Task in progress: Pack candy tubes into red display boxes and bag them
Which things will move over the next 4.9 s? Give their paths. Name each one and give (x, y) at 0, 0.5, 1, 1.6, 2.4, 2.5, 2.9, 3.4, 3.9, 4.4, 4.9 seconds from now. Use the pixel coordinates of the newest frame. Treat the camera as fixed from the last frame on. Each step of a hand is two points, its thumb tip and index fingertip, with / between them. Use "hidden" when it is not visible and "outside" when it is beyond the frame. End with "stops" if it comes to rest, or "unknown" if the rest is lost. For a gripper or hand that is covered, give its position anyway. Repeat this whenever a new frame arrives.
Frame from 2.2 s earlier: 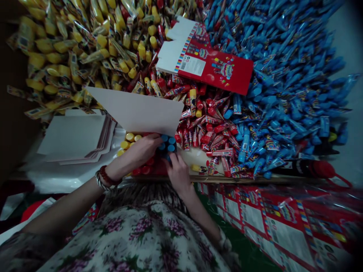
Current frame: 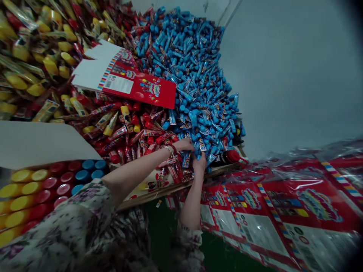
bunch of blue candy tubes: (200, 150) (203, 155) (187, 181) (179, 177) (128, 208) (127, 207) (123, 204) (126, 207) (128, 210) (121, 203) (106, 188)
small bunch of blue candy tubes: hidden hidden (184, 132) (40, 224) (72, 210) (69, 210) (74, 206) (79, 202) (79, 203) (79, 201) (4, 240)
left hand: (193, 149)/(191, 148) (193, 150)/(190, 145) (185, 137)/(186, 131) (45, 221)/(45, 213) (58, 235)/(87, 219) (56, 233)/(84, 218) (63, 216)/(83, 207) (84, 218)/(103, 204) (90, 214)/(108, 199) (98, 203)/(110, 190) (19, 233)/(17, 226)
right hand: (193, 153)/(200, 150) (198, 155)/(202, 153) (185, 168)/(191, 164) (170, 174)/(174, 173) (114, 216)/(124, 212) (114, 214)/(124, 210) (112, 209)/(124, 205) unknown

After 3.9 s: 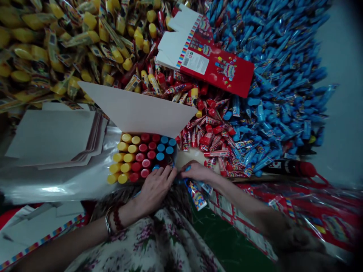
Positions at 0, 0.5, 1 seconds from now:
bunch of blue candy tubes: (193, 187) (186, 179) (177, 163)
small bunch of blue candy tubes: (157, 168) (155, 166) (137, 184)
left hand: (165, 180)/(175, 172) (169, 173)/(175, 165) (142, 182)/(142, 178)
right hand: (178, 176)/(179, 176) (179, 174)/(179, 167) (180, 166)/(180, 165)

